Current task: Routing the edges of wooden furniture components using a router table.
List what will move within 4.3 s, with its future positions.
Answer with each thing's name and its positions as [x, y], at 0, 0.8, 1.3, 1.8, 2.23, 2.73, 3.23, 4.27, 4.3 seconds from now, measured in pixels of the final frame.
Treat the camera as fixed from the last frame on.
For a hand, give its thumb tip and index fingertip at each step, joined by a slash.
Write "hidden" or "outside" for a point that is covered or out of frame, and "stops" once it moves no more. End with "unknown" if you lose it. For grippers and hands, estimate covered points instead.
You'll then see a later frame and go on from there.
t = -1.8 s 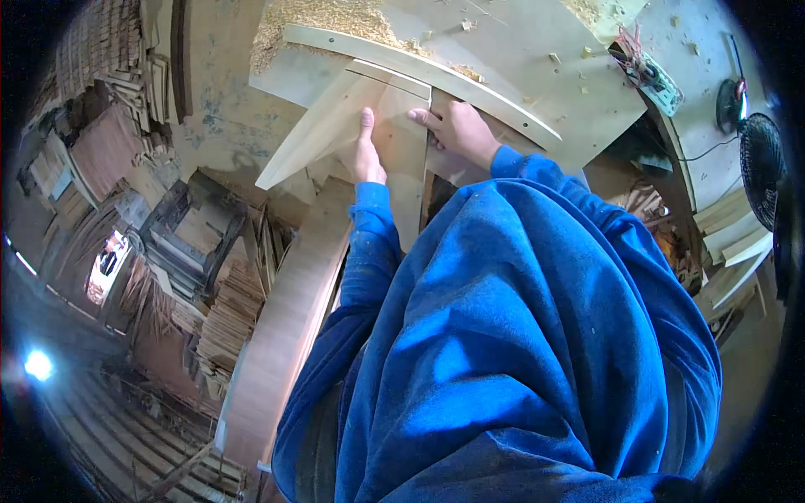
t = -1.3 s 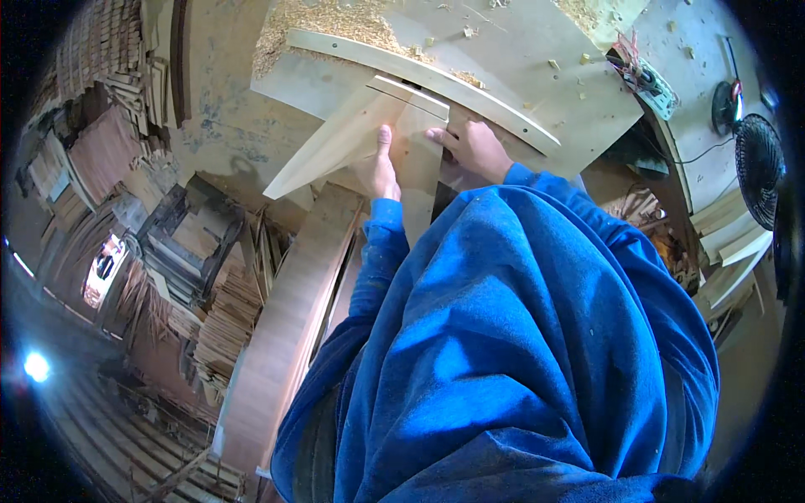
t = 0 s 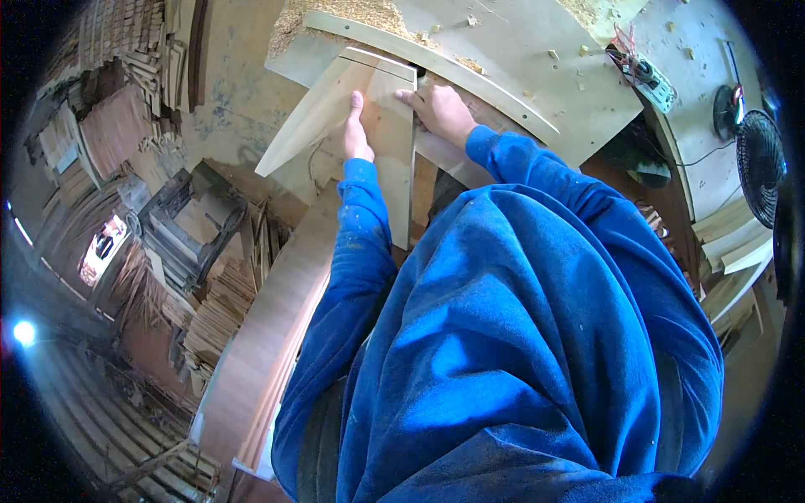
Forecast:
V-shaped wooden furniture piece: [366, 88] [371, 88] [387, 91] [396, 94] [406, 99] [422, 103] [441, 120] [343, 290] [344, 286]
left hand: [353, 91]/[362, 98] [360, 87]/[367, 97] [374, 91]/[376, 97] [384, 97]/[383, 105] [394, 99]/[393, 102] [408, 106]/[398, 108] [432, 130]/[423, 143] [349, 267]/[385, 267] [355, 265]/[390, 264]
right hand: [397, 100]/[406, 106] [402, 92]/[421, 112] [417, 98]/[435, 118] [430, 105]/[444, 120] [439, 112]/[452, 124] [457, 118]/[471, 137] [476, 145]/[494, 143] [364, 315]/[321, 302] [366, 315]/[323, 298]

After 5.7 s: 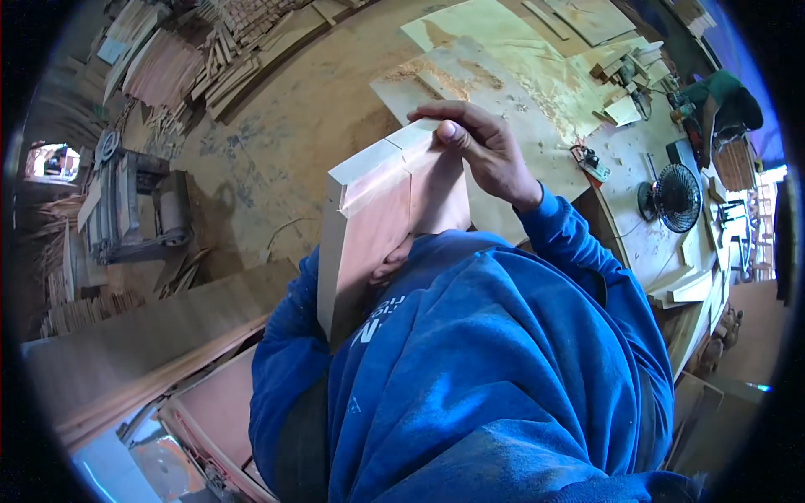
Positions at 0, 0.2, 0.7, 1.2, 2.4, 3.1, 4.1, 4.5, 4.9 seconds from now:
V-shaped wooden furniture piece: [396, 201] [395, 216] [404, 222] [412, 181] [432, 182] [429, 165] [419, 155] [410, 148] [419, 158]
left hand: [384, 223]/[411, 256] [388, 228]/[420, 251] [397, 236]/[423, 239] [416, 212]/[414, 202] [432, 202]/[420, 202] [415, 168]/[404, 171] [404, 155]/[395, 160] [393, 151]/[390, 160] [402, 157]/[396, 166]
right hand: [442, 130]/[417, 115] [438, 157]/[417, 123] [452, 163]/[437, 125] [457, 178]/[451, 160] [452, 179]/[451, 174] [445, 166]/[441, 151] [436, 156]/[432, 141] [429, 148]/[424, 129] [436, 158]/[431, 137]

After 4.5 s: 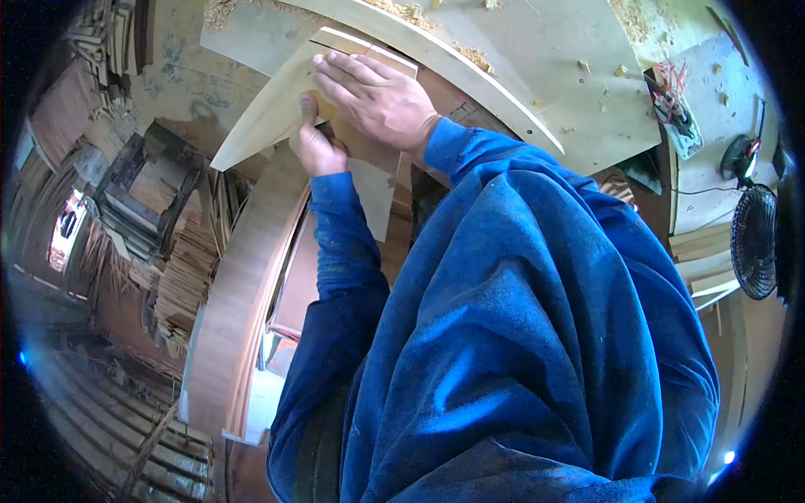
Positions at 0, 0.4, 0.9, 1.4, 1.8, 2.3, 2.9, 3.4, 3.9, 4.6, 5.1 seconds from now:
V-shaped wooden furniture piece: [322, 91] [344, 101] [346, 100] [335, 92] [366, 97] [341, 84] [333, 84] [391, 92] [418, 121] [288, 328] [319, 382]
left hand: [304, 96]/[311, 91] [322, 101]/[325, 96] [329, 97]/[328, 92] [309, 83]/[320, 76] [345, 91]/[342, 87] [316, 74]/[316, 72] [309, 69]/[317, 63] [372, 84]/[374, 77] [419, 129]/[412, 130] [295, 330]/[322, 340] [343, 396]/[332, 378]
right hand: [345, 105]/[322, 76] [366, 112]/[340, 83] [368, 109]/[345, 81] [349, 94]/[327, 67] [385, 110]/[364, 82] [351, 94]/[333, 64] [346, 88]/[327, 58] [413, 117]/[399, 87] [448, 151]/[436, 125] [325, 366]/[302, 347] [326, 398]/[304, 380]

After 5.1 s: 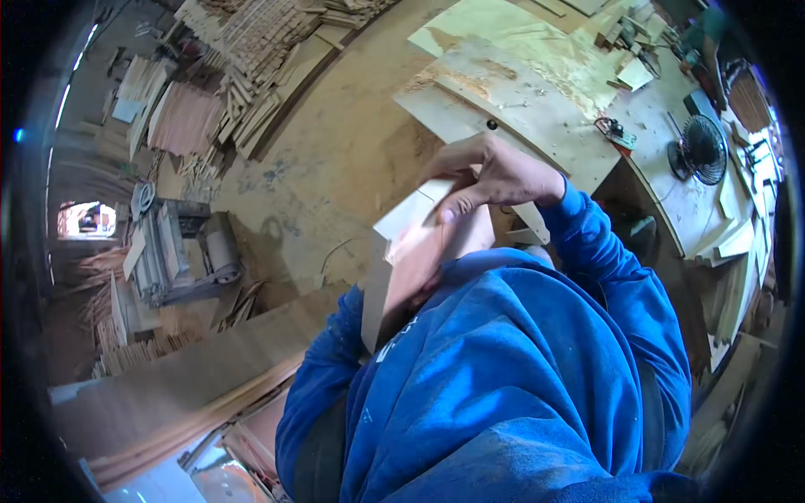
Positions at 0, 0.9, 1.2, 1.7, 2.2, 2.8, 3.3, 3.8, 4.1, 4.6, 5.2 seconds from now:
V-shaped wooden furniture piece: [421, 245] [504, 165] [496, 188] [482, 192] [479, 176] [471, 169] [469, 169] [464, 171] [466, 167] [461, 166] [445, 177]
left hand: [471, 214]/[467, 181] [521, 194]/[481, 170] [515, 217]/[482, 208] [504, 216]/[482, 208] [489, 187]/[467, 191] [461, 163]/[446, 176] [458, 164]/[444, 179] [446, 172]/[439, 183] [451, 160]/[447, 171] [446, 159]/[445, 169] [433, 170]/[439, 172]
right hand: [445, 222]/[428, 187] [568, 131]/[556, 120] [534, 159]/[527, 152] [494, 186]/[484, 168] [492, 171]/[484, 151] [484, 165]/[477, 146] [483, 161]/[476, 142] [481, 160]/[475, 143] [480, 161]/[474, 143] [475, 162]/[469, 145] unknown

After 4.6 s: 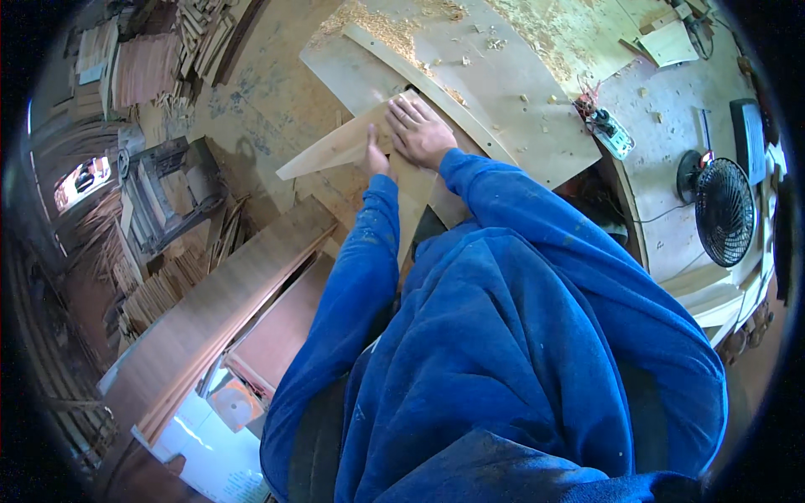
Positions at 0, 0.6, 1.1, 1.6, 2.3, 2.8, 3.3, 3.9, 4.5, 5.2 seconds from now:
V-shaped wooden furniture piece: [384, 133] [379, 131] [381, 131] [379, 130] [378, 125] [374, 126] [374, 124] [371, 122] [372, 119] [366, 117]

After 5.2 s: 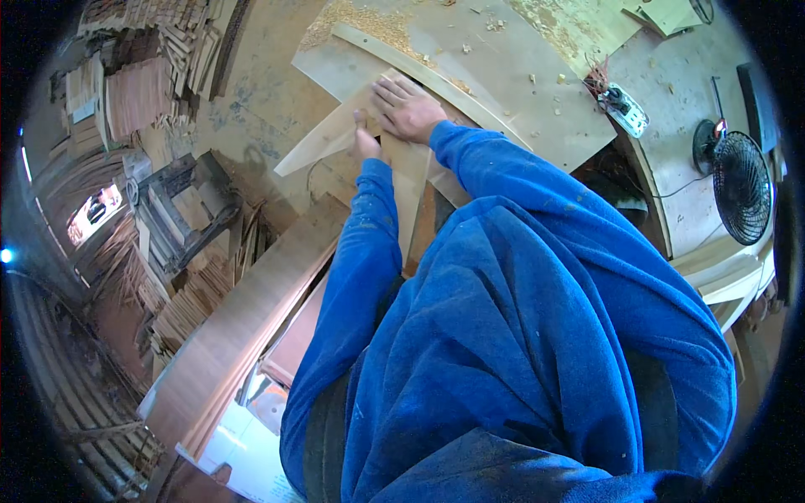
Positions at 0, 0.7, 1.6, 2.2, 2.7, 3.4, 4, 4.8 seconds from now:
V-shaped wooden furniture piece: [370, 116] [367, 113] [365, 111] [365, 107] [361, 109] [359, 106] [348, 110] [348, 106]
left hand: [353, 112]/[367, 105] [350, 108]/[367, 104] [347, 107]/[362, 100] [345, 104]/[361, 98] [344, 103]/[354, 98] [343, 99]/[355, 97] [334, 105]/[345, 100] [338, 98]/[347, 102]
right hand: [383, 120]/[376, 95] [380, 117]/[373, 92] [376, 114]/[369, 89] [374, 113]/[368, 88] [372, 110]/[366, 87] [367, 108]/[363, 85] unknown

